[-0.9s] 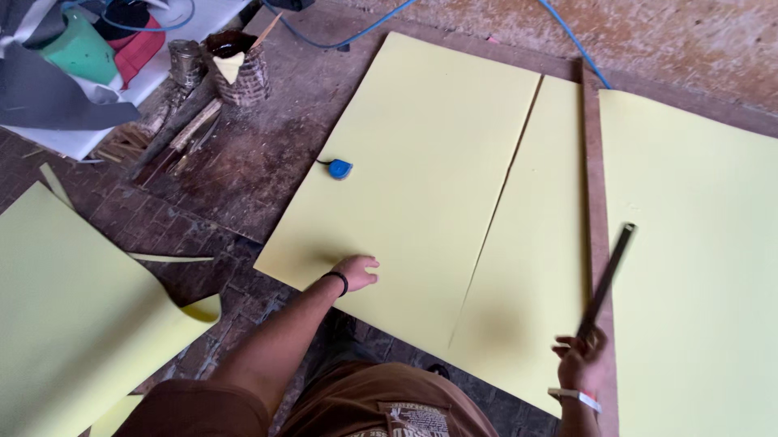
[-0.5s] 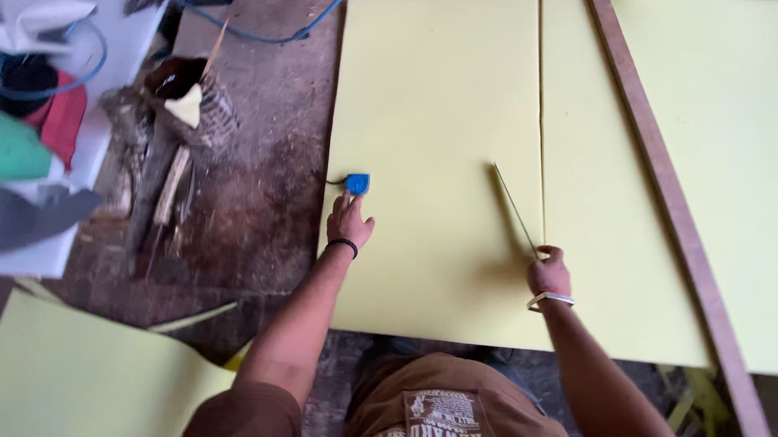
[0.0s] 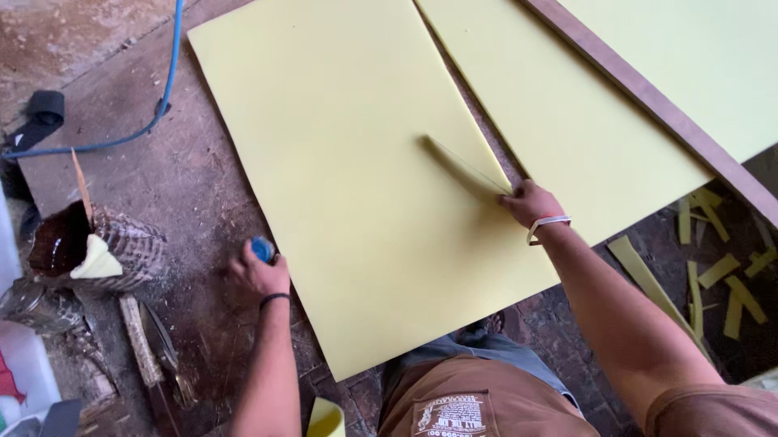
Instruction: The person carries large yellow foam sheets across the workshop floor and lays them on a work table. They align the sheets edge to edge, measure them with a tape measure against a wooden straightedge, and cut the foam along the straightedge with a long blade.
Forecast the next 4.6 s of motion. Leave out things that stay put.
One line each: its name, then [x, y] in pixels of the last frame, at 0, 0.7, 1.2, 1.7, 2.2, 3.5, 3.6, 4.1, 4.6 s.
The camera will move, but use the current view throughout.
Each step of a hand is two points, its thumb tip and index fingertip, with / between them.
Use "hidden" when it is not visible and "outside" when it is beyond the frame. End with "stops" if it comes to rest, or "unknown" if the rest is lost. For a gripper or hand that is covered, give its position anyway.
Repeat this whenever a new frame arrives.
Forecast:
cut yellow foam panel: [359, 176] [506, 262] outside outside outside outside outside hidden hidden
blue tape measure: [261, 250] [242, 277] stops
long metal blade: [467, 165] outside outside outside outside outside outside [645, 102] [570, 98]
left hand: [282, 253]/[255, 238] [359, 251]/[350, 246] outside outside outside [642, 319]/[627, 302] [582, 298]/[571, 284] [495, 217]/[477, 207] [476, 119]/[443, 132]
right hand: [498, 200]/[521, 194] [704, 329]/[702, 316] outside outside outside outside outside/[767, 275] [661, 148]/[665, 136] [612, 125]/[624, 108]

